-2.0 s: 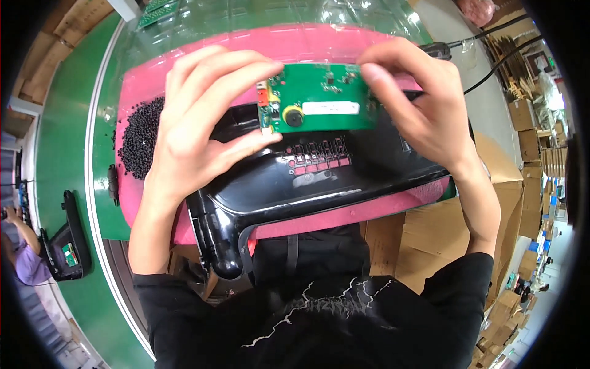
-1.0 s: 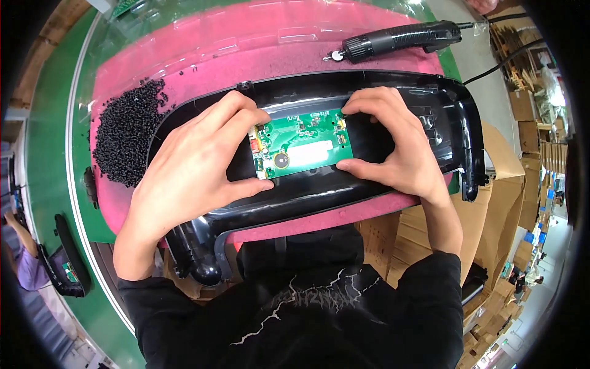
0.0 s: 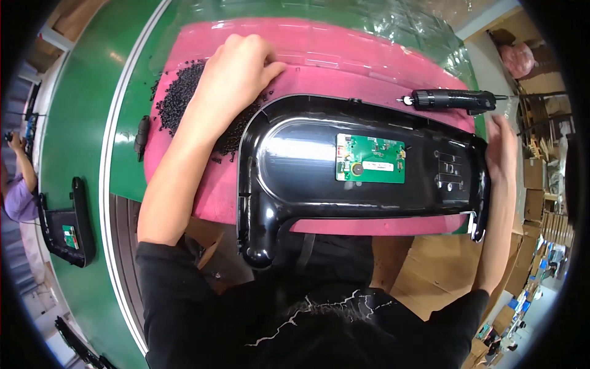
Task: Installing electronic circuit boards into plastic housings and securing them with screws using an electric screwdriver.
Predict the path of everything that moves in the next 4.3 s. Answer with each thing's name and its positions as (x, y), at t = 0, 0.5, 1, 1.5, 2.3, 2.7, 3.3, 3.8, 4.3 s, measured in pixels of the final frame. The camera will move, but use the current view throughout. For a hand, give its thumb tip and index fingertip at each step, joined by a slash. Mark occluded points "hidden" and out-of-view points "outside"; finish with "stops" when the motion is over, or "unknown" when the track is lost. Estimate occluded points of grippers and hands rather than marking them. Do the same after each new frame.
black electric screwdriver: (452, 100) (400, 36) (448, 58) (430, 103) (406, 105) (419, 109) (423, 107) (435, 111) (439, 129)
left hand: (283, 62)/(274, 57) (267, 66)/(255, 64) (255, 69)/(242, 67) (282, 81)/(277, 78) (298, 113)/(298, 101) (297, 112)/(302, 107) (309, 95)/(312, 101) (335, 96)/(336, 96) (346, 104)/(350, 100)
right hand: (495, 115)/(492, 109) (405, 30)/(400, 28) (484, 36)/(452, 21) (504, 110)/(473, 74) (507, 120)/(482, 84) (521, 148)/(504, 103) (517, 154)/(506, 105) (511, 138)/(504, 108) (508, 157)/(499, 117)

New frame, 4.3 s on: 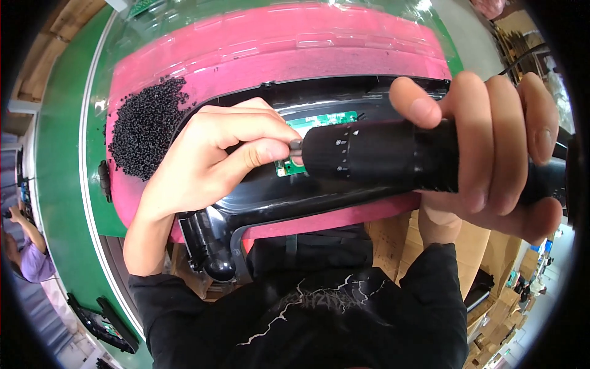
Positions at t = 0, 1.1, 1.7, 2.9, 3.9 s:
black electric screwdriver: (433, 157) (420, 75) (410, 102) (326, 157) (134, 231)
left hand: (283, 148)/(289, 136) (260, 159)/(261, 147) (250, 159)/(248, 147) (206, 107)/(209, 101) (177, 147)/(175, 133)
right hand: (536, 232)/(539, 154) (469, 52)/(409, 23) (543, 76)/(474, 20) (476, 241)/(384, 50) (157, 362)/(118, 43)

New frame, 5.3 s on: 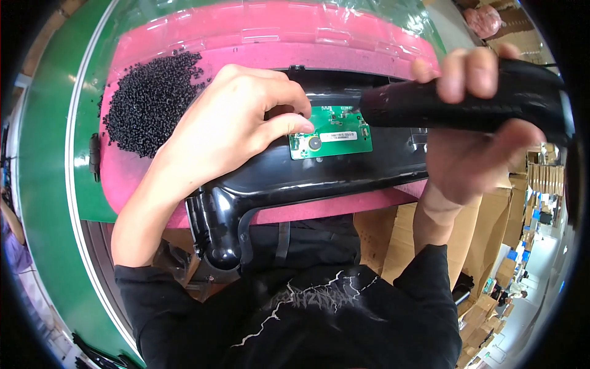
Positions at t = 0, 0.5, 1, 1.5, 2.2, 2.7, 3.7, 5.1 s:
black electric screwdriver: (464, 101) (423, 101) (399, 119) (352, 147) (413, 150) (403, 147) (449, 165) (498, 147)
left hand: (303, 121)/(301, 108) (295, 113)/(296, 102) (288, 101)/(289, 90) (266, 105)/(273, 82) (286, 151)/(295, 134) (291, 121)/(293, 112) (296, 166)/(288, 144) (293, 45)/(308, 5)
right hand: (532, 161)/(480, 34) (520, 204)/(455, 6) (484, 242)/(424, 23) (426, 293)/(335, 39) (505, 268)/(501, 70) (461, 278)/(422, 43) (522, 294)/(544, 101) (511, 184)/(503, 114)

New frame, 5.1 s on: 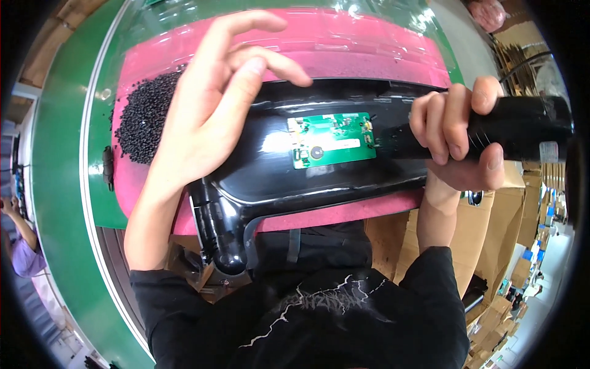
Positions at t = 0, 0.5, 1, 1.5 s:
green circuit board: (333, 140) (333, 140) (333, 140) (335, 156)
black electric screwdriver: (479, 131) (468, 125) (473, 136) (471, 94)
glossy black plastic housing: (324, 149) (324, 149) (324, 149) (322, 161)
left hand: (265, 58)/(278, 20) (297, 107)/(315, 30) (273, 76)/(291, 36) (269, 117)/(267, 97)
right hand: (499, 170)/(481, 95) (485, 148)/(461, 87) (471, 167)/(455, 111) (502, 66)/(479, 48)

